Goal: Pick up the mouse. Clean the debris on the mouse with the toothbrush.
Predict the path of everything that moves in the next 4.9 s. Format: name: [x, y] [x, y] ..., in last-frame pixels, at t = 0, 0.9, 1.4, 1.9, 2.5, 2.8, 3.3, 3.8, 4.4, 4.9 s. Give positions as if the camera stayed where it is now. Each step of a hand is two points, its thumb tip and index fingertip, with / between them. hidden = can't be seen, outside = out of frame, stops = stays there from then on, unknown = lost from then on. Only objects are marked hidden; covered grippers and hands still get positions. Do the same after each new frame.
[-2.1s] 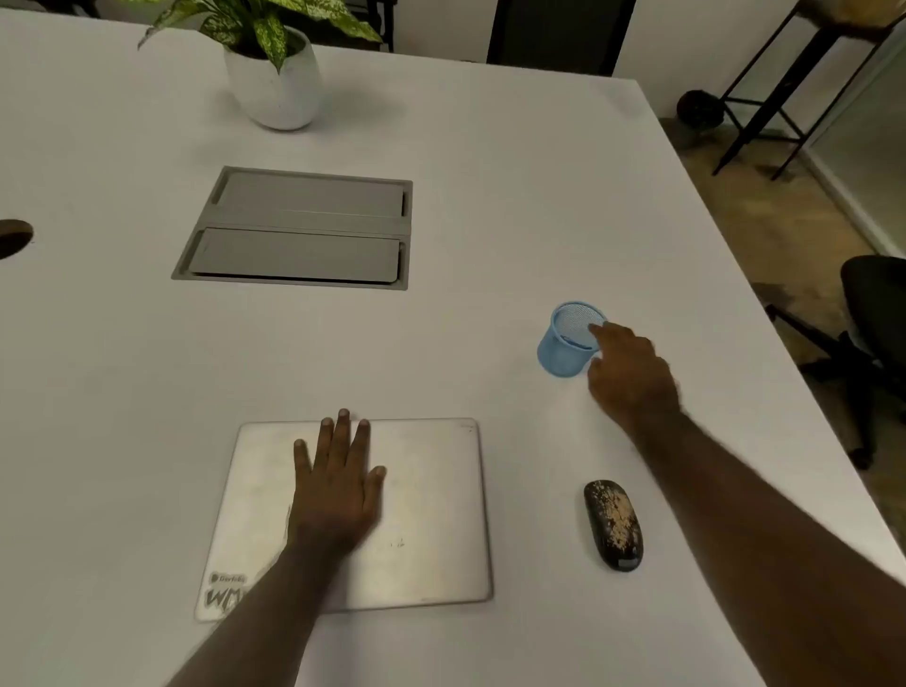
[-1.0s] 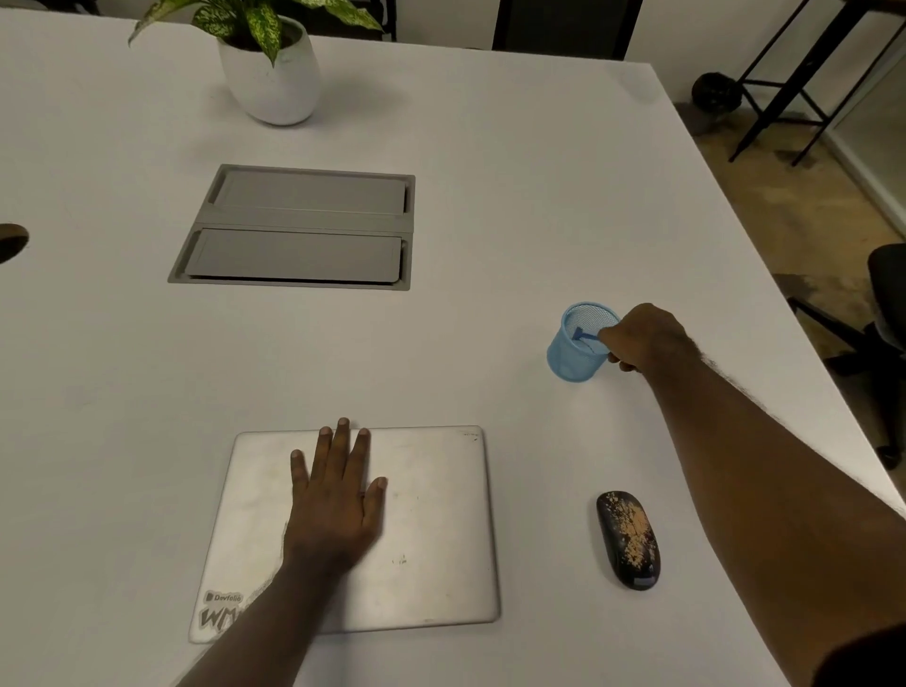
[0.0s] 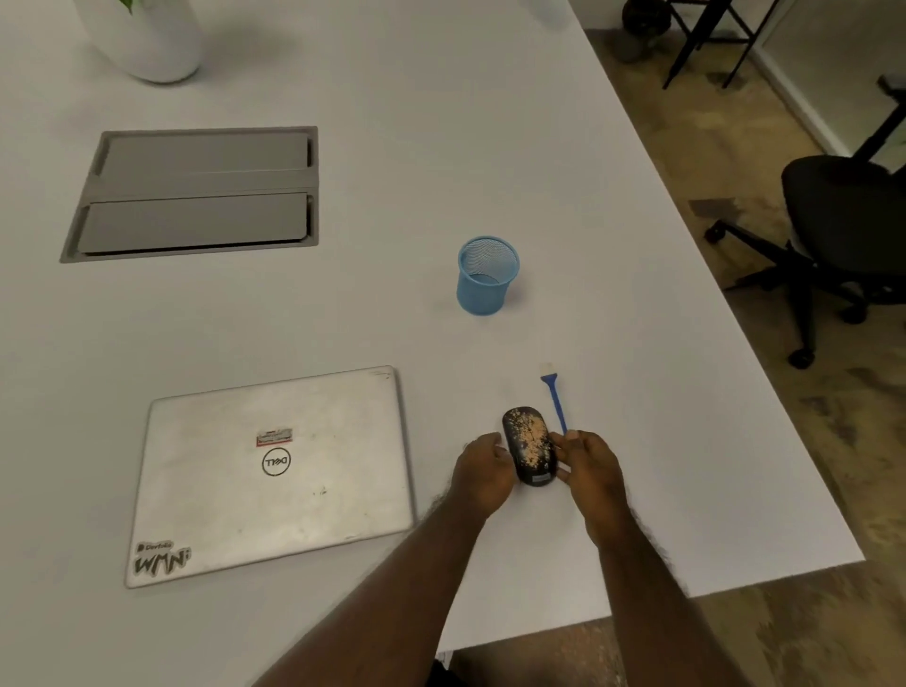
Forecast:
small blue brush with white bristles: [558, 405] [602, 451] [668, 599] outside outside outside outside outside outside outside
black computer mouse: [529, 445] [561, 486] [595, 627] outside outside outside outside outside outside outside
left hand: [500, 451]/[506, 447] [543, 491]/[556, 480] [577, 599]/[627, 625] outside outside outside outside outside outside outside
right hand: [570, 435]/[557, 437] [616, 491]/[601, 489] [684, 672]/[655, 656] outside outside outside outside outside outside outside

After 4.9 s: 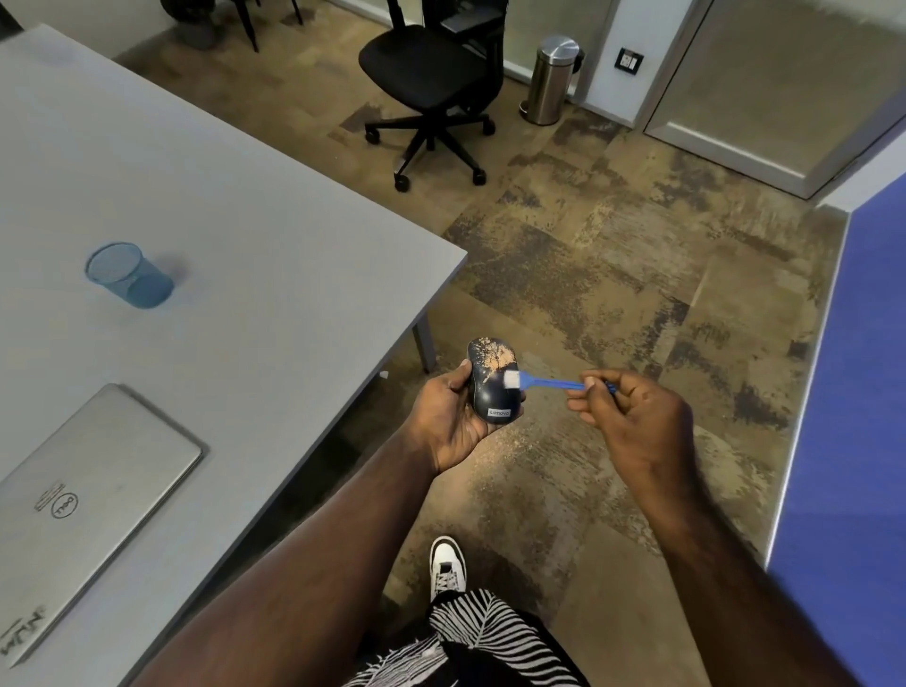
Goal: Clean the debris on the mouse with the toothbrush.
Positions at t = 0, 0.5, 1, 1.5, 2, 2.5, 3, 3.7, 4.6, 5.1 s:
small blue brush with white bristles: [559, 384] [574, 376] [583, 367] [559, 374] [578, 378] [578, 374] [576, 354] [574, 362] [572, 367] [590, 361]
right hand: [590, 381]/[581, 371] [609, 371]/[602, 361] [614, 363]/[607, 352] [593, 365]/[586, 353] [613, 368]/[607, 359] [608, 369]/[605, 351] [604, 344]/[600, 332] [611, 350]/[604, 339] [606, 352]/[598, 338] [623, 349]/[615, 336]

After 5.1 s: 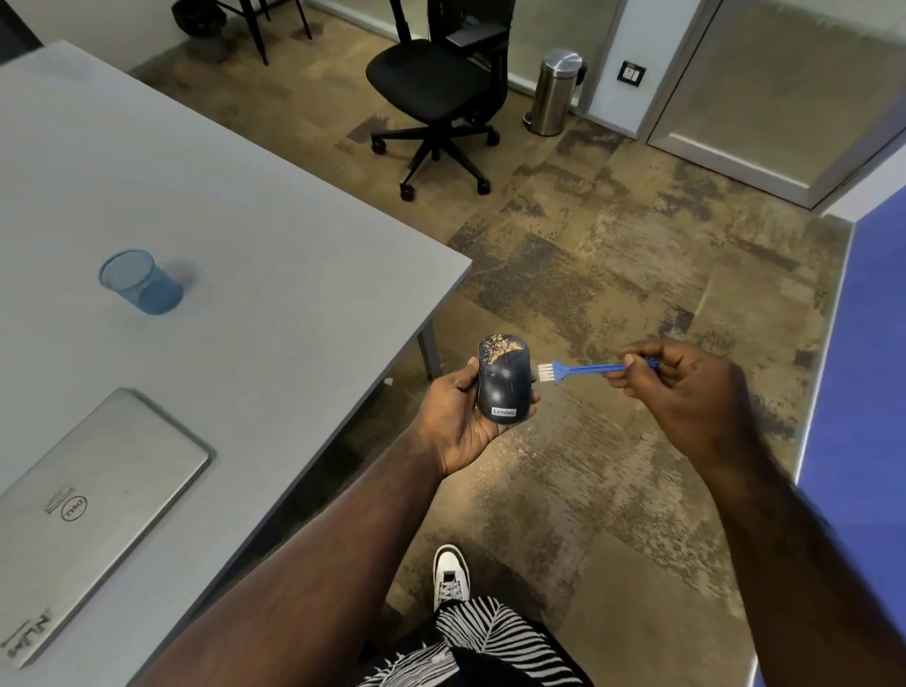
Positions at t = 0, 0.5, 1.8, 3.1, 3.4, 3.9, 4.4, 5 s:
small blue brush with white bristles: [595, 368] [568, 381] [561, 372] [604, 345] [602, 341] [566, 350] [581, 336] [589, 340]
black computer mouse: [504, 378] [512, 380] [517, 388] [513, 386] [513, 388] [516, 390] stops
left hand: [476, 364]/[521, 370] [480, 367]/[524, 373] [495, 372]/[531, 372] [488, 374]/[532, 381] [488, 375]/[535, 383] [490, 376]/[537, 387] [496, 379]/[538, 389] [497, 379]/[534, 385]
right hand: [627, 357]/[619, 343] [598, 366]/[590, 351] [592, 353]/[583, 338] [638, 333]/[629, 323] [635, 331]/[626, 324] [604, 342]/[586, 341] [616, 328]/[598, 327] [623, 328]/[609, 330]

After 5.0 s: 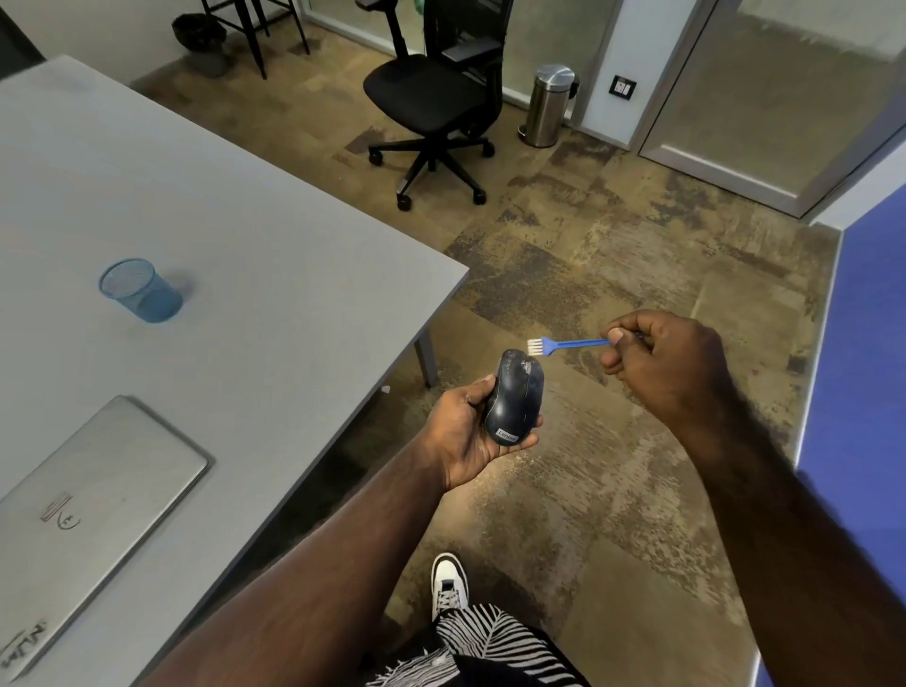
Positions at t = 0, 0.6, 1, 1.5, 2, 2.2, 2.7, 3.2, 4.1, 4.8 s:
small blue brush with white bristles: [583, 343] [585, 344] [574, 357] [570, 372] [552, 397] [560, 366] [569, 343] [548, 359] [541, 404] [557, 381]
black computer mouse: [514, 397] [512, 396] [509, 394] [501, 392] [495, 393] [498, 389] [506, 392] [508, 394] [502, 393] [495, 394]
left hand: [494, 382]/[530, 387] [493, 381]/[524, 381] [491, 379]/[523, 378] [479, 378]/[517, 385] [472, 381]/[510, 384] [473, 378]/[515, 385] [483, 380]/[515, 376] [491, 382]/[515, 372] [492, 386]/[512, 365] [475, 382]/[512, 384]
right hand: [616, 331]/[602, 333] [614, 330]/[601, 333] [606, 340]/[594, 345] [611, 360]/[591, 357] [596, 381]/[574, 378] [604, 362]/[581, 353] [601, 336]/[589, 330] [581, 348]/[566, 350] [576, 381]/[560, 387] [592, 368]/[575, 365]

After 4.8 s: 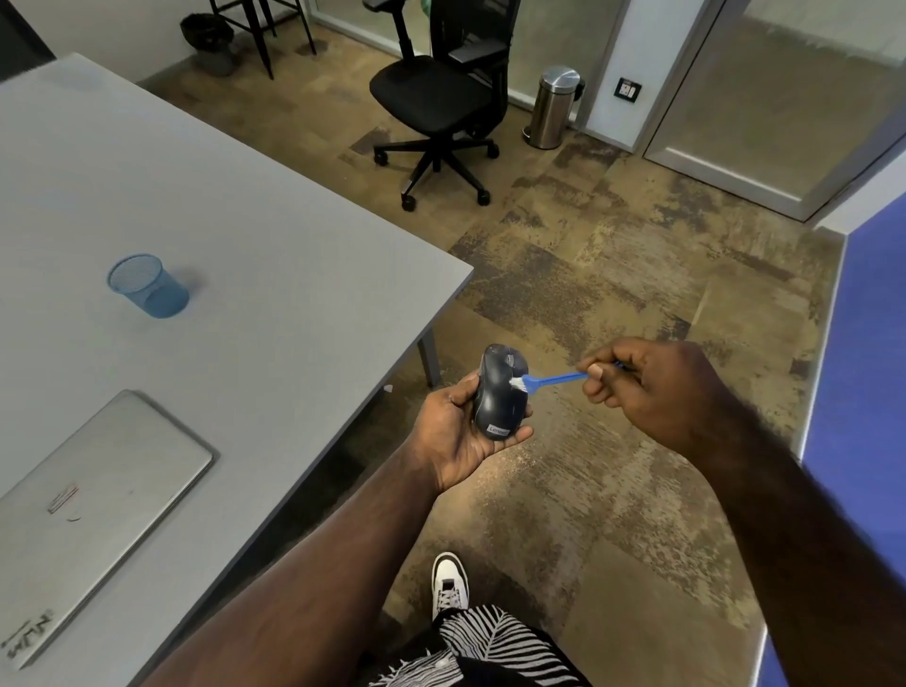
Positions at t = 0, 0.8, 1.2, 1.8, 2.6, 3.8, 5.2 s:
small blue brush with white bristles: [562, 378] [570, 336] [550, 370] [557, 353] [558, 349] [543, 359] [543, 348]
black computer mouse: [500, 391] [508, 393] [498, 385] [505, 390] [505, 395] [489, 382] [483, 380]
left hand: [480, 379]/[517, 381] [487, 379]/[523, 379] [474, 374]/[514, 380] [484, 377]/[524, 386] [484, 384]/[518, 385] [470, 376]/[517, 380] [462, 374]/[514, 377]
right hand: [597, 366]/[580, 363] [596, 322]/[583, 328] [584, 356]/[570, 359] [596, 342]/[578, 337] [589, 327]/[577, 332] [585, 350]/[569, 345] [581, 343]/[568, 335]

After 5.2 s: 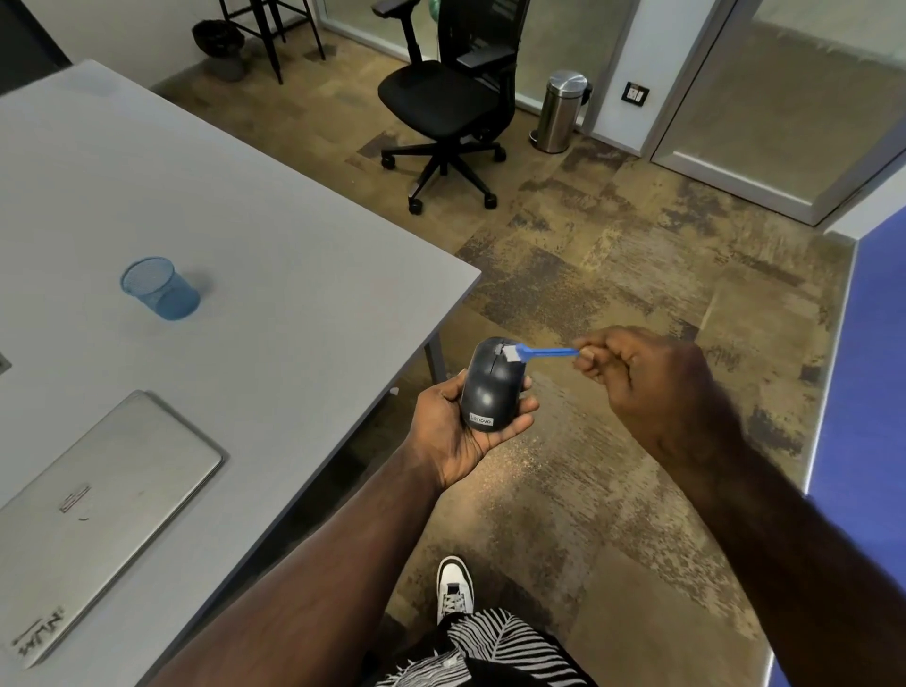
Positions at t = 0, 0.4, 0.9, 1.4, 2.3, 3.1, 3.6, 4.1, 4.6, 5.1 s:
small blue brush with white bristles: [553, 353] [542, 371] [532, 379] [535, 384] [566, 351] [552, 360] [539, 405] [543, 383] [569, 341] [545, 338]
left hand: [472, 378]/[524, 382] [471, 372]/[514, 378] [480, 371]/[510, 374] [481, 376]/[501, 369] [486, 383]/[514, 374] [474, 384]/[512, 385] [472, 381]/[509, 380] [475, 378]/[521, 380] [471, 377]/[519, 378] [465, 371]/[510, 372]
right hand: [593, 348]/[579, 340] [583, 364]/[568, 357] [575, 370]/[566, 363] [575, 372]/[562, 371] [601, 337]/[586, 337] [592, 346]/[576, 343] [578, 381]/[562, 382] [587, 361]/[571, 357] [617, 333]/[597, 322] [588, 331]/[575, 322]

